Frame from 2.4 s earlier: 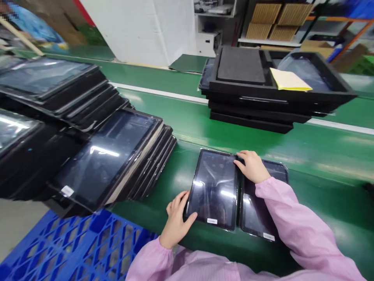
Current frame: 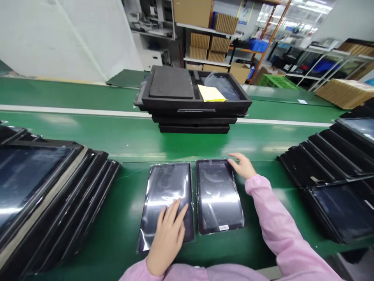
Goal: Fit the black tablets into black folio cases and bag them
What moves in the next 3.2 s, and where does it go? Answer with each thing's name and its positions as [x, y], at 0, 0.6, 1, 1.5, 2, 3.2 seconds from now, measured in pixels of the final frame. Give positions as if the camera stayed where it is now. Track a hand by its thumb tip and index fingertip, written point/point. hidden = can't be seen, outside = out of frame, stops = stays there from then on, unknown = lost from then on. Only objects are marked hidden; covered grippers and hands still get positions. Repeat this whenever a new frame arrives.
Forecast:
black tablet with clear film: [168, 203] [168, 203] [168, 203] [168, 203] [170, 202] [153, 210]
black tablet with clear film: [219, 195] [219, 195] [219, 195] [219, 195] [218, 194] [194, 200]
left hand: [176, 221]/[187, 204] [196, 219]/[196, 200] [194, 220]/[196, 199] [196, 219]/[194, 198] [159, 204]/[143, 202] [148, 202]/[148, 199]
right hand: [228, 156]/[227, 156] [240, 225]/[243, 233] [302, 262]/outside [251, 161]/[249, 156] [231, 196]/[235, 193] [214, 196]/[215, 190]

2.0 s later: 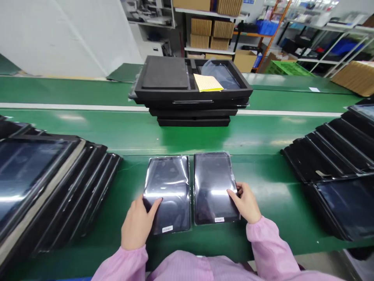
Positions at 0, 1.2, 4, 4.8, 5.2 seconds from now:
black tablet with clear film: [168, 194] [149, 202] [207, 137] [210, 142] [213, 151]
black tablet with clear film: [215, 187] [189, 193] [214, 137] [217, 141] [222, 151]
left hand: [157, 196]/[143, 194] [144, 194]/[146, 191] unknown
right hand: [228, 190]/[233, 187] [208, 189]/[211, 183] [204, 170]/[209, 134] [210, 174]/[212, 138] [213, 189]/[216, 148]

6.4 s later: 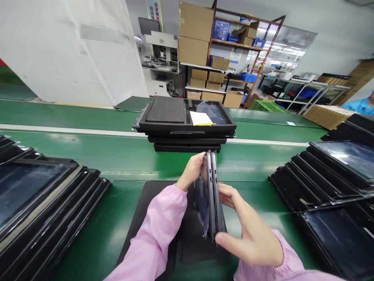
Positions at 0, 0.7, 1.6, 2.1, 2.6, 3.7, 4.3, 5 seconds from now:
black tablet with clear film: [207, 195] [212, 203] [216, 200] [215, 201] [212, 206] [217, 222] stops
black tablet with clear film: [217, 195] [222, 203] [228, 199] [225, 201] [222, 206] [228, 223] stops
left hand: [203, 154]/[207, 166] [208, 159]/[207, 168] [212, 159]/[210, 168] [210, 158]/[209, 168] [210, 160]/[210, 169] [218, 173]/[217, 178] stops
right hand: [214, 231]/[209, 190] [222, 224]/[216, 196] [229, 198]/[227, 193] [227, 204]/[224, 193] [227, 214]/[222, 196] [228, 212]/[230, 211] [226, 215]/[228, 214] [226, 214]/[228, 213]

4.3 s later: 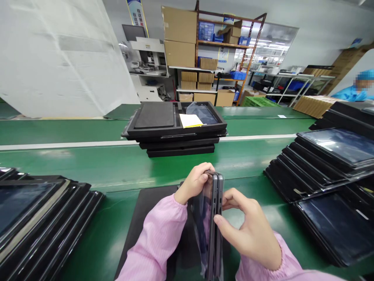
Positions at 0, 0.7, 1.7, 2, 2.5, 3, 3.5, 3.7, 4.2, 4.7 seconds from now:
right hand: [217, 215]/[218, 214] [217, 214]/[218, 212] [220, 217]/[218, 216] [219, 216]/[216, 215] [219, 198]/[220, 209] [223, 185]/[230, 206] [225, 183]/[224, 211] [225, 183]/[223, 210] [222, 190]/[226, 210] [219, 204]/[230, 216]

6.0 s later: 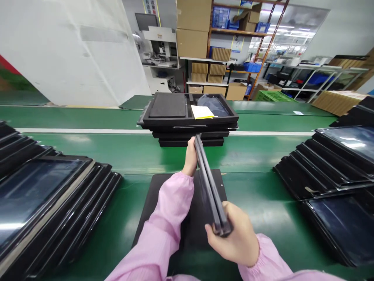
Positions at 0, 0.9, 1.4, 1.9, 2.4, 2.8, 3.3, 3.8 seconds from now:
black tablet with clear film: [206, 186] [198, 183] [197, 181] [200, 184] [202, 186] [203, 188] [206, 197] [209, 204]
black tablet with clear film: [213, 184] [204, 181] [202, 180] [206, 183] [208, 185] [208, 186] [212, 197] [215, 203]
right hand: [213, 222]/[224, 230] [199, 188]/[211, 194] [202, 187]/[211, 195] [206, 194]/[215, 203] [208, 194]/[216, 208] [205, 193]/[220, 203] [209, 203]/[224, 210] [207, 211]/[226, 218]

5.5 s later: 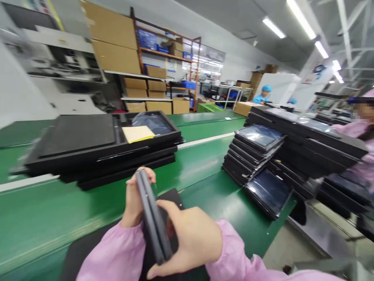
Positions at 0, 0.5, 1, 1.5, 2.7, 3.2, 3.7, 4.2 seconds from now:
black tablet with clear film: [148, 219] [153, 229] [151, 229] [151, 228] [165, 213] [168, 207] [165, 203] [162, 203]
black tablet with clear film: [158, 215] [162, 223] [160, 223] [159, 221] [176, 203] [180, 198] [176, 192] [178, 185]
left hand: [129, 178]/[148, 182] [135, 180]/[157, 176] [135, 182]/[156, 178] [135, 180]/[157, 177] [149, 177]/[154, 172] [152, 175]/[154, 174] [146, 174]/[150, 183] [145, 173]/[148, 182]
right hand: outside/[150, 206] [164, 238]/[150, 212] [168, 233]/[146, 214] [167, 232]/[147, 211] [185, 207]/[164, 201] [190, 203]/[174, 202] [187, 200]/[174, 211] [185, 190]/[171, 198]

